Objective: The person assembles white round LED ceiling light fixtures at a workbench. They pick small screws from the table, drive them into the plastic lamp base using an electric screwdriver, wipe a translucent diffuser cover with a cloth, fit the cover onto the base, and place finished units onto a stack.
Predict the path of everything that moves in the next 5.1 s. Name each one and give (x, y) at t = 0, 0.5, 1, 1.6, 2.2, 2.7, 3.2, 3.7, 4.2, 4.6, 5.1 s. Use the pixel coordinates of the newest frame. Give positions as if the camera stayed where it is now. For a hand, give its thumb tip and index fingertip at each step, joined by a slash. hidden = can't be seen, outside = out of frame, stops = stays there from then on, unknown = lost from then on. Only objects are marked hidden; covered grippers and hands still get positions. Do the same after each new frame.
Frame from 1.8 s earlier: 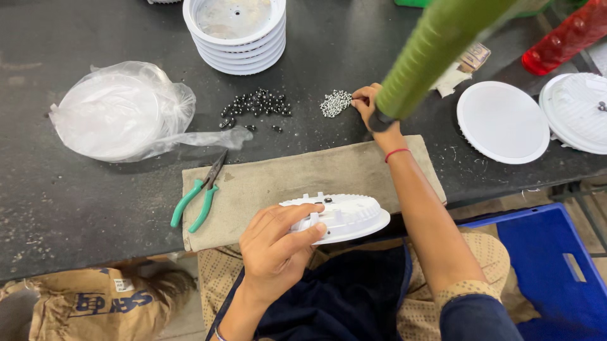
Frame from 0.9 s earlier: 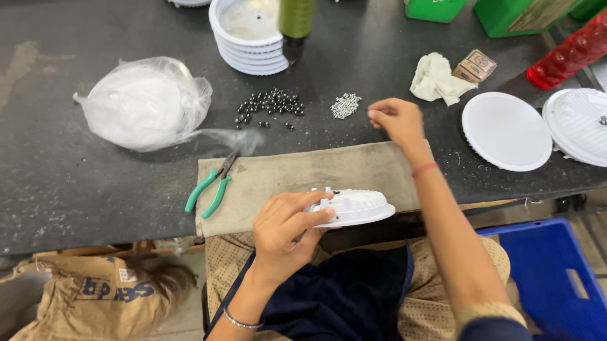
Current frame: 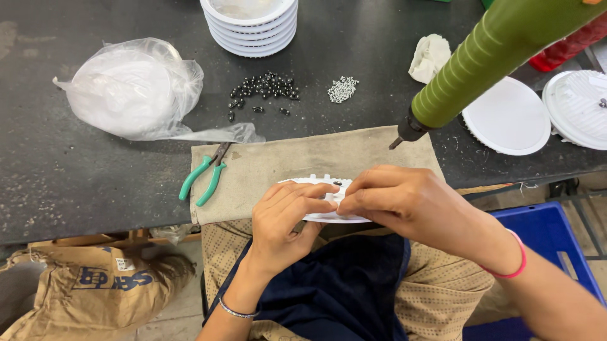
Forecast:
white round light fixture with diffuser: (330, 200) (329, 195) (334, 194) (336, 188) (341, 187) (341, 187) (343, 187) (334, 188) (333, 190) (324, 185) (315, 177)
green electric screwdriver: (493, 52) (493, 52) (493, 52) (388, 2) (536, 132) (524, 119) (519, 123) (503, 113) (504, 13) (275, 6) (275, 6)
small silver screw: (339, 210) (333, 205) (336, 197) (334, 191) (337, 189) (337, 189) (339, 192) hidden hidden hidden hidden
left hand: (326, 214)/(327, 204) (326, 210)/(325, 198) (324, 205)/(327, 190) (326, 199)/(327, 178) (327, 198)/(331, 179) (326, 198)/(333, 180) (328, 198)/(331, 182) (328, 195)/(318, 158) (316, 202)/(317, 174) (306, 199)/(306, 175) (300, 190)/(296, 167)
right hand: (359, 217)/(343, 209) (355, 212)/(341, 204) (358, 202)/(341, 193) (355, 8)/outside (487, 112)/(472, 135) (455, 108)/(453, 136) (447, 116)/(449, 138) (409, 121)/(424, 141) (402, 34)/(421, 61) (414, 99)/(424, 59) (353, 178)/(348, 164)

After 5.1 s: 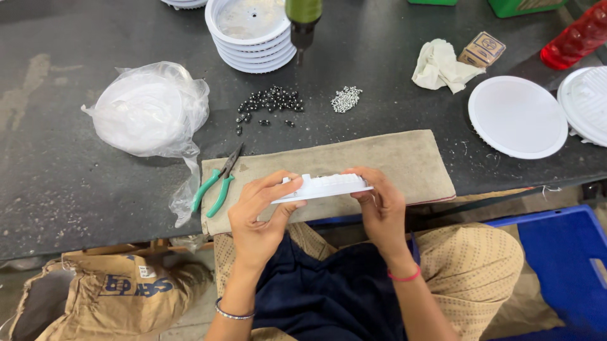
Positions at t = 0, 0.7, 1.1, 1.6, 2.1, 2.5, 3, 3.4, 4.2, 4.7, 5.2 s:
white round light fixture with diffuser: (317, 188) (302, 179) (303, 207) (317, 222) (348, 227) (369, 218) (354, 229) (353, 230) (349, 219) (345, 220) (373, 248)
left hand: (302, 201)/(296, 179) (288, 194)/(270, 164) (269, 193)/(261, 172) (286, 203)/(277, 186) (311, 193)/(315, 185) (343, 214)/(339, 195) (326, 215)/(321, 193) (294, 202)/(319, 191) (304, 209)/(307, 191) (288, 205)/(300, 193) (309, 204)/(329, 205)
right hand: (356, 188)/(351, 174) (330, 195)/(345, 156) (340, 209)/(347, 183) (359, 208)/(358, 198) (397, 211)/(381, 208) (422, 220)/(400, 210) (410, 219)/(387, 207) (402, 218)/(386, 213) (403, 215)/(384, 208) (406, 215)/(381, 203) (422, 259)/(427, 243)

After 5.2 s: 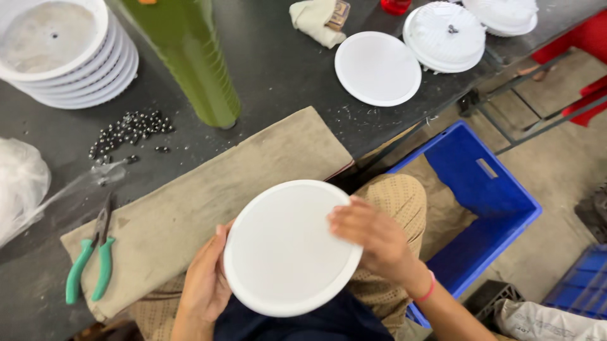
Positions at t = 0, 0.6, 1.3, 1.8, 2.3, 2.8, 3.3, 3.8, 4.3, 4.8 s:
white round light fixture with diffuser: (293, 247) (393, 89) (380, 66) stops
left hand: (219, 228)/(245, 217) (158, 234)/(157, 220) (159, 219)/(143, 211) (267, 242)/(270, 236) (290, 239)/(288, 236) (289, 237)/(289, 236) (261, 223)/(254, 220) (236, 234)/(219, 220) (182, 244)/(165, 238) (68, 284)/(54, 283)
right hand: (340, 236)/(336, 223) (421, 100)/(416, 101) (408, 72)/(412, 86) (246, 140)/(250, 125) (248, 141)/(254, 128) (249, 140)/(254, 128) (248, 141)/(253, 129) (242, 141)/(248, 130) (240, 140)/(247, 130) (245, 140)/(248, 134)

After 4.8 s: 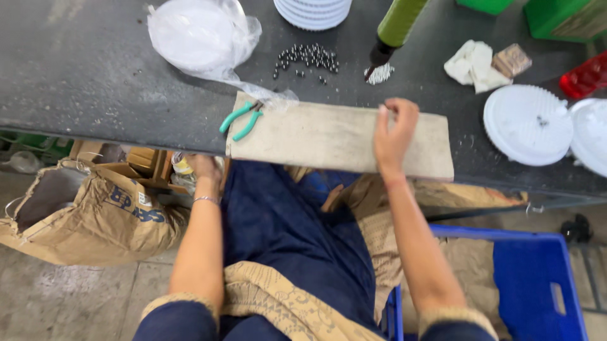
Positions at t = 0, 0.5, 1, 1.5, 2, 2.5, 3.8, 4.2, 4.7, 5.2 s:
white round ribbed lamp base: outside outside outside outside outside outside outside outside (246, 17) (323, 156)
left hand: (202, 129)/(193, 124) (295, 167)/(281, 154) (277, 141)/(269, 131) (306, 186)/(300, 167) (251, 218)/(256, 207) (291, 249)/(307, 239) outside outside (202, 22)/(209, 24) (280, 138)/(292, 137)
right hand: (382, 110)/(388, 106) (338, 223)/(349, 214) (447, 196)/(439, 191) (488, 201)/(497, 203) (463, 169)/(475, 165) (411, 121)/(416, 117) (408, 133)/(411, 130) (407, 129)/(409, 126) (407, 125)/(411, 121) (381, 164)/(365, 157)

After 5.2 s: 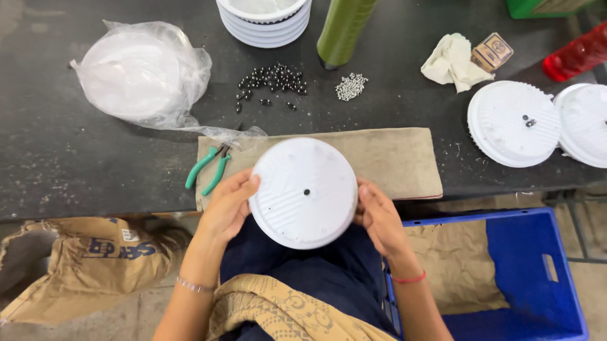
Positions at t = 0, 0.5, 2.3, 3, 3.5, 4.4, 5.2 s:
green electric screwdriver: (344, 28) (344, 28) hidden (418, 88) (406, 88) (423, 88) (475, 149)
white round ribbed lamp base: (303, 192) (322, 174) (327, 158) stops
left hand: (254, 178)/(268, 172) (280, 133)/(261, 108) (317, 200)/(286, 137) (317, 203)/(287, 136) (317, 199)/(288, 135) (316, 199)/(287, 137) (184, 85)/(174, 81)
right hand: (365, 189)/(349, 181) (381, 200)/(380, 201) unknown

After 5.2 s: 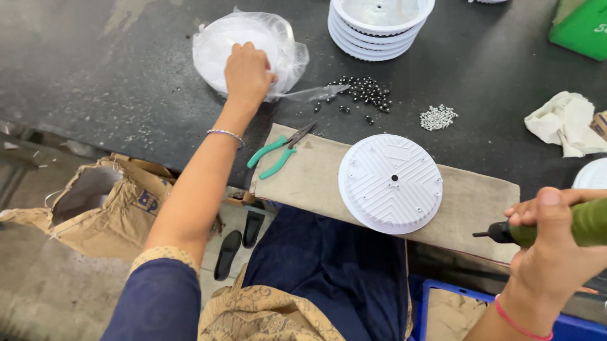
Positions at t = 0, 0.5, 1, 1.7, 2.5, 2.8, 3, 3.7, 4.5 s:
green electric screwdriver: (579, 225) outside outside outside outside outside outside (531, 148) (497, 142)
small black cable clip: hidden hidden hidden (355, 98) (395, 185) stops
left hand: (272, 76)/(265, 71) (255, 83)/(245, 77) (337, 86)/(338, 84) (356, 99)/(357, 95) (384, 188)/(392, 182) (367, 192)/(392, 181) (370, 203)/(394, 184) (378, 206)/(395, 183) (379, 206)/(394, 182)
right hand: (546, 198)/(548, 214) (528, 155)/(535, 169) outside outside (592, 181)/(595, 201) (572, 175)/(576, 190) (527, 145)/(530, 160) (452, 134)/(457, 150) (436, 131)/(444, 143)

